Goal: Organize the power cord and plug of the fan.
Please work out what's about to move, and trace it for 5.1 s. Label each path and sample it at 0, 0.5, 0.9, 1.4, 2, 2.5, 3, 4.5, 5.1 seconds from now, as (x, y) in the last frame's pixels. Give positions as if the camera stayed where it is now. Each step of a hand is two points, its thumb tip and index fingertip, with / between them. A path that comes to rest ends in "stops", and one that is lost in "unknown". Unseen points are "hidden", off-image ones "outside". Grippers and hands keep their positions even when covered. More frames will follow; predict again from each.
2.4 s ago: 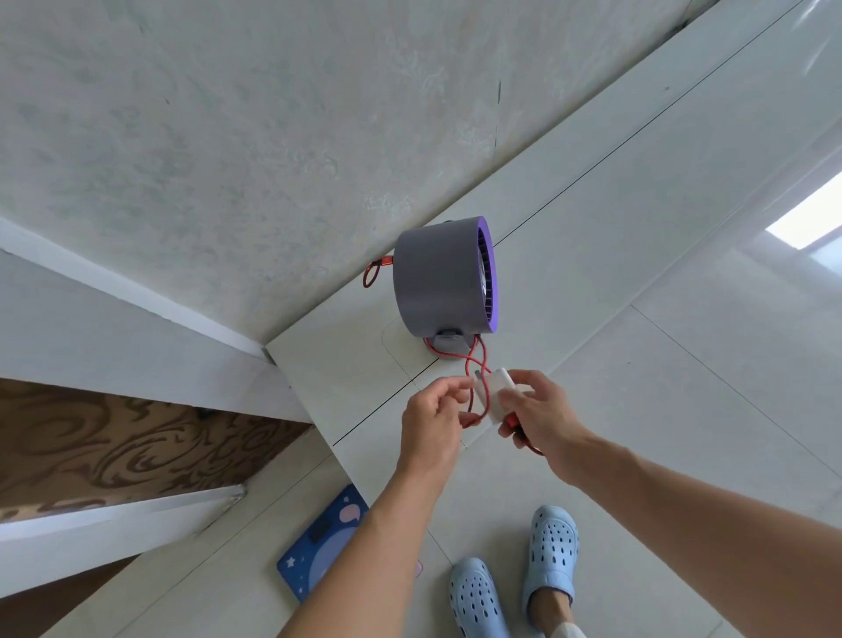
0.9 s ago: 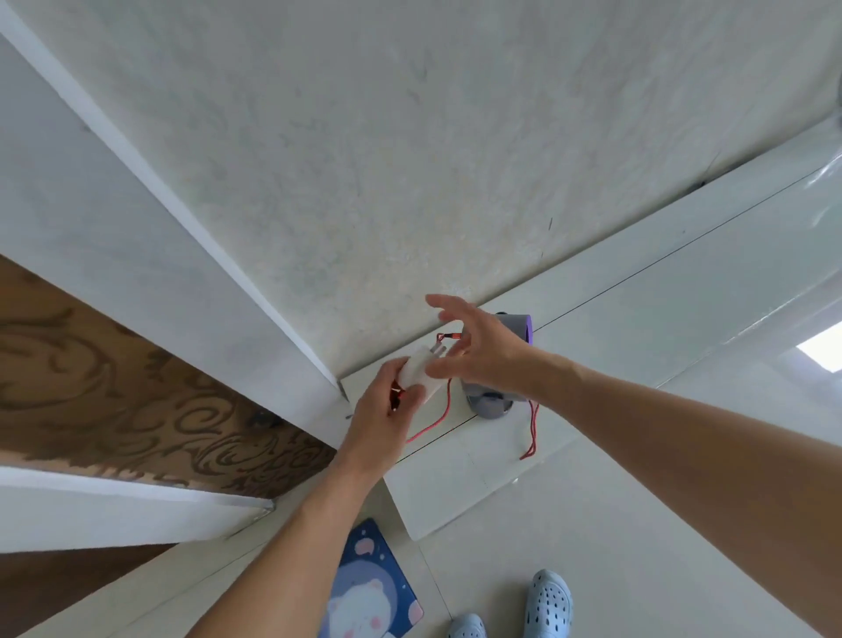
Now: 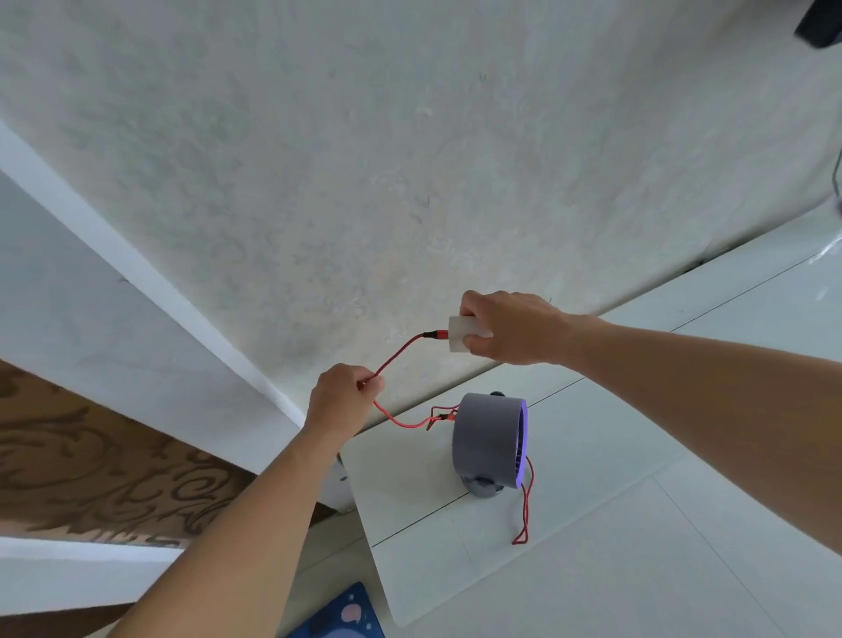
white power plug adapter: (466, 334) (477, 330) (441, 346) (413, 348) (424, 373) (397, 424) (430, 457) (454, 337) (483, 275)
red power cord: (378, 395) (409, 423) (403, 439) (388, 426) (400, 447) (418, 517) (432, 503) (419, 407) (418, 358)
left hand: (377, 378)/(370, 402) (412, 423)/(408, 431) (402, 444)/(404, 455) (377, 432)/(382, 432) (387, 438)/(392, 420) (400, 437)/(392, 426) (436, 463)/(424, 453) (418, 431)/(425, 423) (413, 372)/(405, 360)
right hand: (465, 334)/(469, 317) (476, 332)/(483, 320) (436, 349)/(444, 337) (418, 359)/(413, 342) (420, 376)/(427, 364) (385, 376)/(393, 381) (423, 377)/(424, 384) (458, 340)/(459, 319) (488, 285)/(497, 261)

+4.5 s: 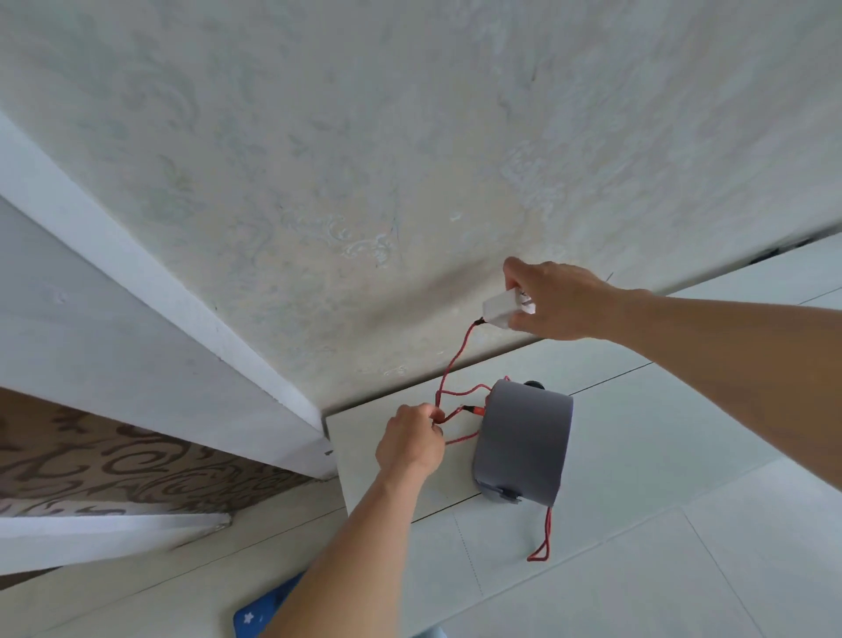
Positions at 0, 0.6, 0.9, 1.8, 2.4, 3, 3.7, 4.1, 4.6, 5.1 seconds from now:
white power plug adapter: (504, 308) (591, 221) (622, 167) outside outside hidden hidden hidden hidden outside
red power cord: (441, 392) (460, 333) (512, 337) (809, 337) outside hidden hidden hidden outside outside
left hand: (434, 420)/(442, 409) (444, 349)/(431, 330) (472, 354)/(442, 325) (772, 270)/(770, 284) outside unknown
right hand: (509, 313)/(514, 285) (596, 239)/(619, 201) (620, 191)/(652, 149) outside outside unknown

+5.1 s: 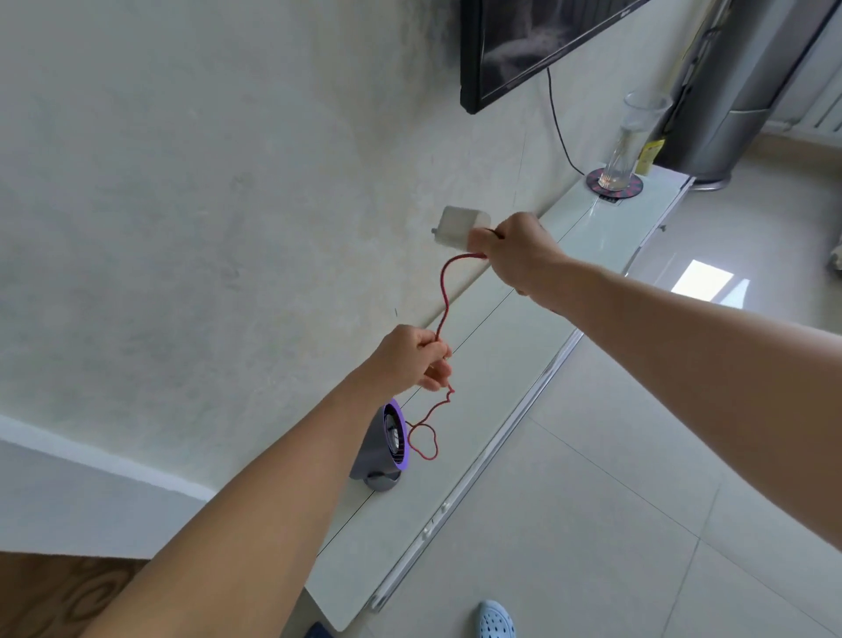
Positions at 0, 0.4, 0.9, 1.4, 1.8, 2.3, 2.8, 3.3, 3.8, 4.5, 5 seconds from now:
white power plug adapter: (462, 228) (470, 239) (393, 230) (389, 252) (410, 270) (300, 332) (246, 351) (319, 356) (353, 386) (388, 387) (339, 420)
red power cord: (441, 329) (397, 251) (325, 287) (246, 332) (228, 334) (194, 266) (247, 394) (310, 351) (354, 380) (392, 493) (297, 463)
left hand: (441, 347)/(446, 357) (379, 269)/(382, 260) (301, 296)/(297, 302) (186, 359)/(184, 369) (175, 415)/(184, 434) (208, 398)/(226, 408) (190, 387)/(219, 395) (329, 438)/(363, 450) (348, 428)/(388, 437) (276, 480)/(292, 488) (291, 493)/(300, 503)
right hand: (477, 235)/(485, 255) (472, 241)/(484, 264) (405, 251)/(420, 254) (400, 266)/(408, 283) (412, 278)/(416, 294) (311, 348)/(305, 368) (273, 364)/(270, 394) (332, 371)/(327, 385) (359, 389)/(362, 398) (398, 368)/(386, 399) (334, 417)/(318, 452)

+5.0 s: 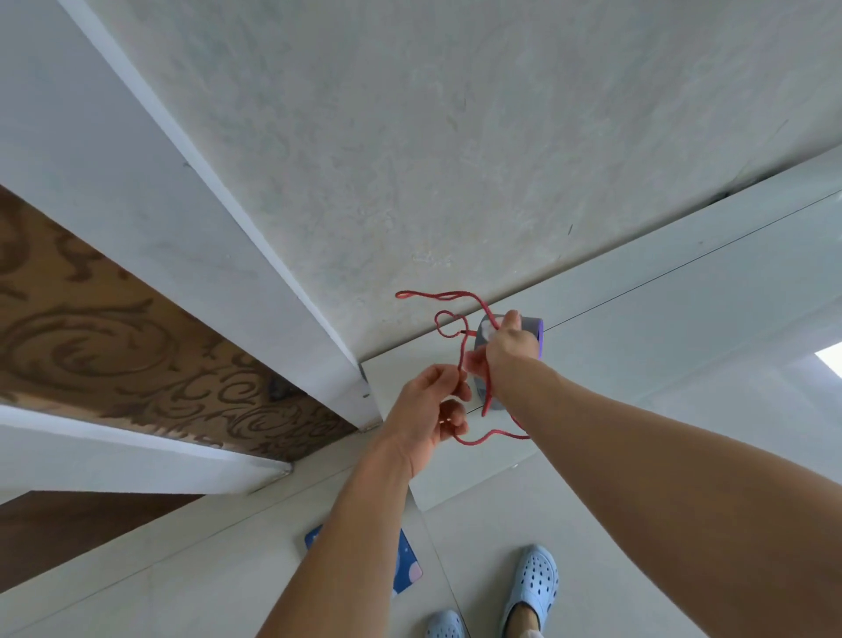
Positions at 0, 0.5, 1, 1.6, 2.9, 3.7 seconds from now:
white power plug adapter: (519, 317) (452, 332) (426, 357) (438, 409) (448, 387) (448, 380)
red power cord: (464, 345) (432, 377) (442, 385) (429, 379) (447, 368) (458, 377)
left hand: (458, 371)/(467, 385) (406, 380)/(425, 390) (430, 384)/(438, 378) (451, 414)/(446, 408) (449, 399)/(451, 383) (451, 402)/(440, 372)
right hand: (512, 312)/(480, 342) (463, 349)/(455, 369) (455, 410)/(449, 397) (477, 429)/(467, 422) (498, 437)/(481, 431) (483, 432)/(473, 404)

